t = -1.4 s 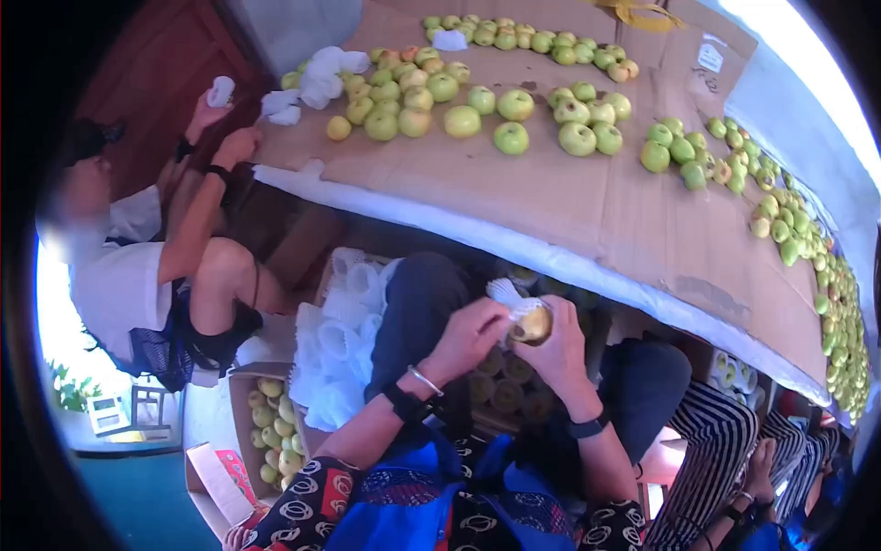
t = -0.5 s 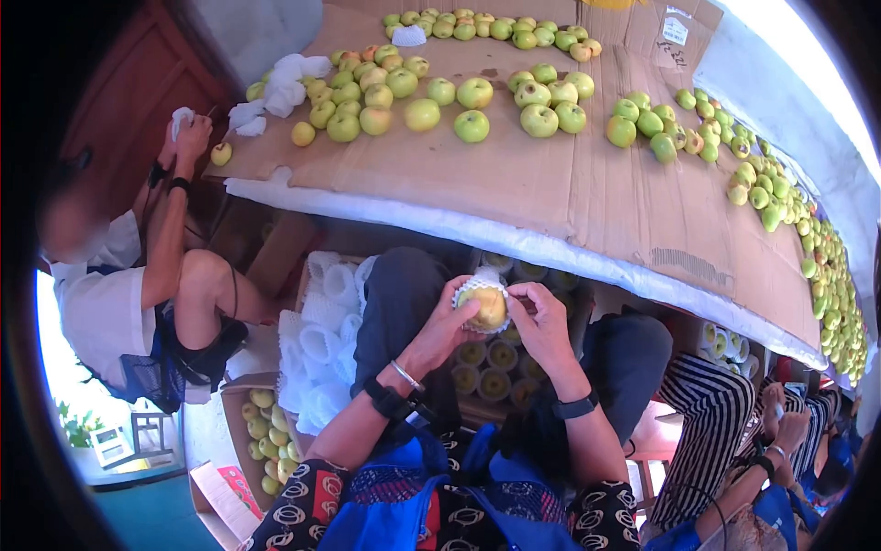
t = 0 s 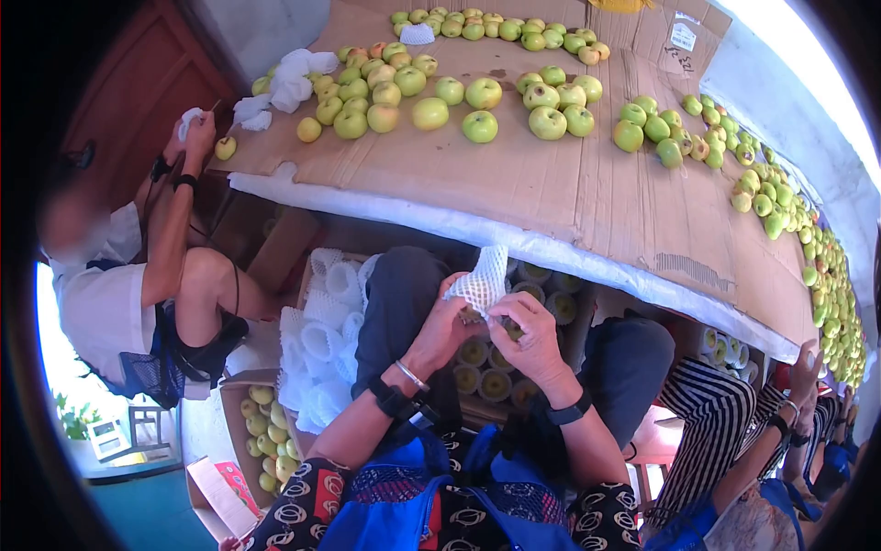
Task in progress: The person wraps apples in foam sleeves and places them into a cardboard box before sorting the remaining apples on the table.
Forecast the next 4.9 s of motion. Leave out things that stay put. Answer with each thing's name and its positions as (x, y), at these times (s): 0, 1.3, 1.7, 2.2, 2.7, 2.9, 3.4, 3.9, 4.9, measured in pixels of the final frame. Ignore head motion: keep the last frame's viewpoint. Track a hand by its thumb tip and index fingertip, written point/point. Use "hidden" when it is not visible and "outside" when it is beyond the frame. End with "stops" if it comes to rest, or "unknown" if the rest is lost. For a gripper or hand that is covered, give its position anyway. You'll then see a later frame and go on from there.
yellow-green apple: (478, 304) (513, 299) (520, 305) (487, 322) (466, 331) (470, 326) (472, 320) (477, 321) (475, 312)
white foam net sleeve: (480, 285) (503, 283) (511, 291) (488, 326) (467, 332) (472, 328) (474, 321) (477, 319) (477, 312)
left hand: (467, 297)/(471, 275) (487, 318)/(484, 310) (483, 324)/(482, 313) (461, 285)/(483, 280) (453, 286)/(484, 292) (449, 289)/(483, 294) (446, 292)/(479, 288) (452, 290)/(485, 290) (458, 288)/(486, 281)
right hand: (494, 324)/(497, 315) (494, 315)/(521, 282) (500, 309)/(518, 278) (475, 341)/(484, 303) (519, 334)/(540, 290) (690, 530)/(627, 530) outside outside outside

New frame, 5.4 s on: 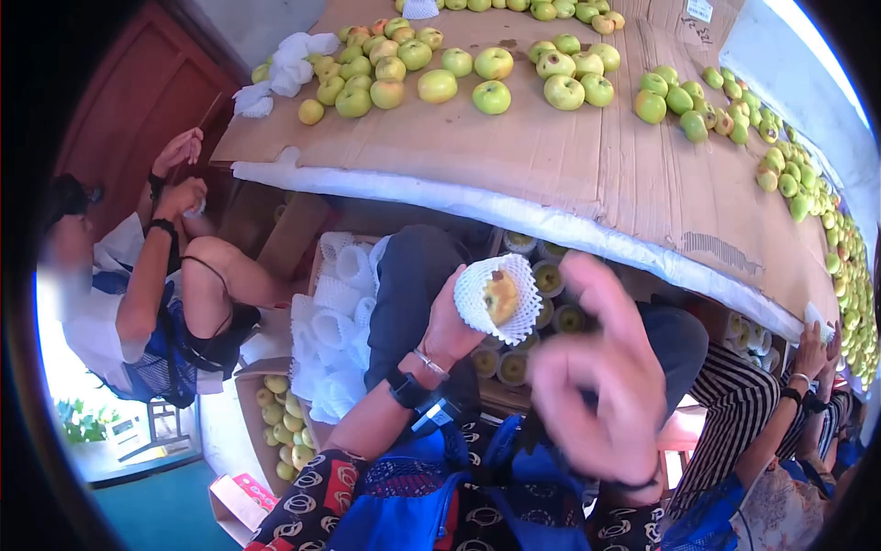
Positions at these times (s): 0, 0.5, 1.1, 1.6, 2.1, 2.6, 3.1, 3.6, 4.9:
right hand: (531, 389)/(534, 350) (517, 322)/(528, 290) (524, 314)/(529, 291) (510, 317)/(527, 277) (499, 313)/(523, 276) (522, 346)/(552, 262) (493, 334)/(516, 271) (488, 332)/(511, 273) (529, 308)/(528, 294)

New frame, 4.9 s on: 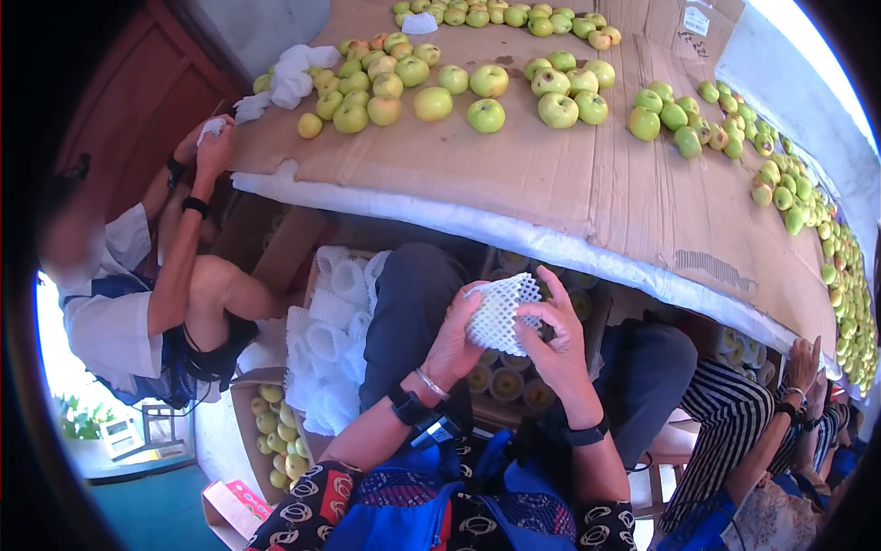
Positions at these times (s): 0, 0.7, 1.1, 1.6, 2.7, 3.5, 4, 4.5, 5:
white foam net sleeve: (502, 314) (488, 324) (485, 327) (494, 330) (492, 317) (487, 314) (492, 321) (487, 312) (485, 312)
left hand: (472, 293)/(492, 283) (492, 311)/(493, 296) (483, 308)/(497, 298) (466, 302)/(505, 288) (465, 285)/(499, 286) (458, 286)/(492, 289) (463, 295)/(502, 292) (453, 292)/(489, 281) (452, 292)/(488, 282)
right hand: (520, 327)/(519, 313) (490, 336)/(502, 295) (485, 341)/(499, 297) (532, 315)/(523, 304) (510, 344)/(526, 309) (505, 341)/(515, 335) (480, 362)/(538, 288) (498, 349)/(539, 288) (495, 348)/(526, 290)

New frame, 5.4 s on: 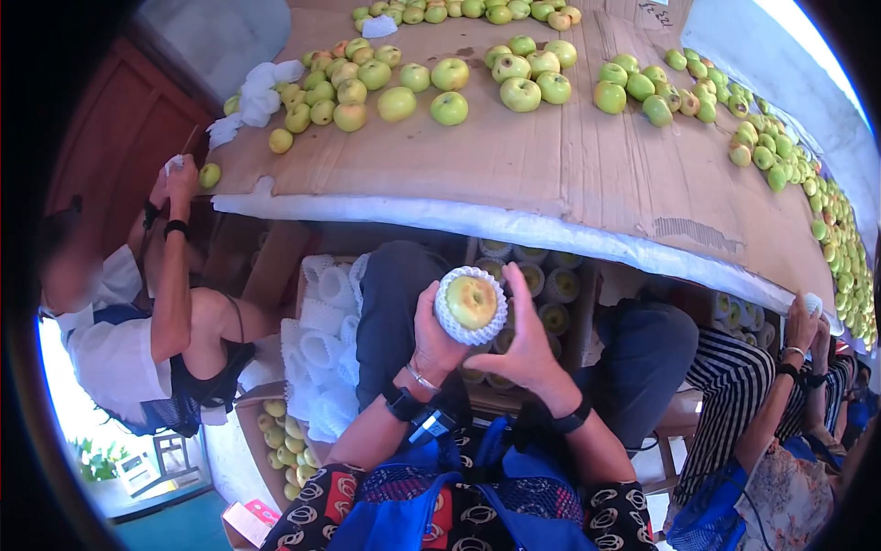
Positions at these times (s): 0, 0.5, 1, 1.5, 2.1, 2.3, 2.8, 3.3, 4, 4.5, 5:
yellow-green apple: (471, 303) (482, 307) (489, 320) (477, 325) (470, 335) (481, 332) (471, 325) (477, 320) (528, 315) (519, 313) (515, 301)
white foam net sleeve: (471, 307) (482, 310) (489, 320) (475, 327) (469, 336) (480, 333) (475, 326) (478, 322) (528, 316) (519, 315) (515, 302)
left hand: (435, 283)/(473, 273) (445, 285)/(482, 277) (468, 292)/(486, 289) (446, 289)/(467, 293) (439, 297)/(463, 301) (447, 297)/(476, 301) (447, 293)/(470, 298) (452, 293)/(474, 296) (449, 290)/(461, 283) (463, 297)/(470, 290) (469, 295)/(475, 291)
right hand: (466, 356)/(513, 269) (473, 343)/(504, 276) (478, 352)/(503, 277) (460, 328)/(472, 289) (455, 341)/(462, 302) (465, 337)/(476, 297) (523, 309)/(514, 297) (481, 331)/(487, 311) (545, 316)/(547, 312) (532, 321)/(535, 317) (524, 312)/(529, 306)

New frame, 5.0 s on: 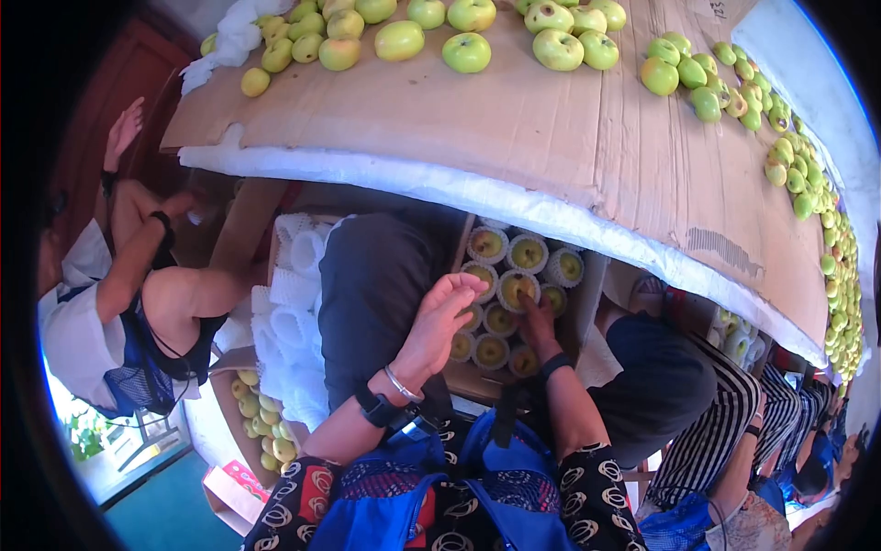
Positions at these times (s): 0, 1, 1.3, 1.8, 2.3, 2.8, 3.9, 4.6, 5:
yellow-green apple: (518, 291) (518, 291) (517, 290) (517, 294) (493, 307) stops
white foam net sleeve: (518, 292) (518, 293) (517, 292) (517, 295) (493, 308) stops
white foam net sleeve: hidden hidden hidden hidden (299, 411) (299, 411) (320, 430) (390, 352) (437, 327)
white foam net sleeve: hidden hidden hidden hidden hidden hidden (278, 441) (235, 438) (291, 346)
left hand: (471, 291)/(477, 285) (478, 296)/(486, 290) (479, 297)/(487, 291) (476, 302)/(483, 295) (386, 376)/(405, 365) (247, 431)/(242, 414) (285, 464)/(276, 431) (222, 450)/(219, 435) (304, 340)/(293, 313)
right hand: (521, 295)/(527, 286) (520, 293)/(525, 287) (518, 293)/(527, 289) (531, 290)/(536, 291) (562, 288)/(554, 282) (576, 284)/(577, 281) (313, 459)/(283, 408) (413, 353)/(395, 319) (452, 329)/(444, 292)

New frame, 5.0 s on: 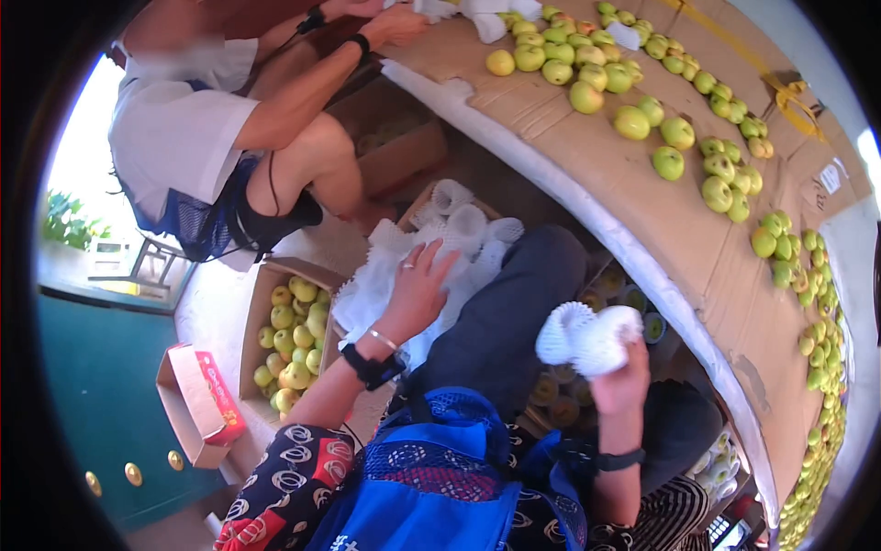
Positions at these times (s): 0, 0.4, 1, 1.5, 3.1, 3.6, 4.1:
white foam net sleeve: (589, 339) (553, 336) (447, 336) (575, 319) hidden hidden hidden
left hand: (444, 294)/(454, 266) (456, 305)/(476, 279) (428, 301)/(436, 267) (439, 302)/(439, 275) unknown
right hand: (616, 341)/(616, 316) (576, 341)/(582, 312) (467, 336)/(469, 305) (592, 318)/(581, 295) unknown

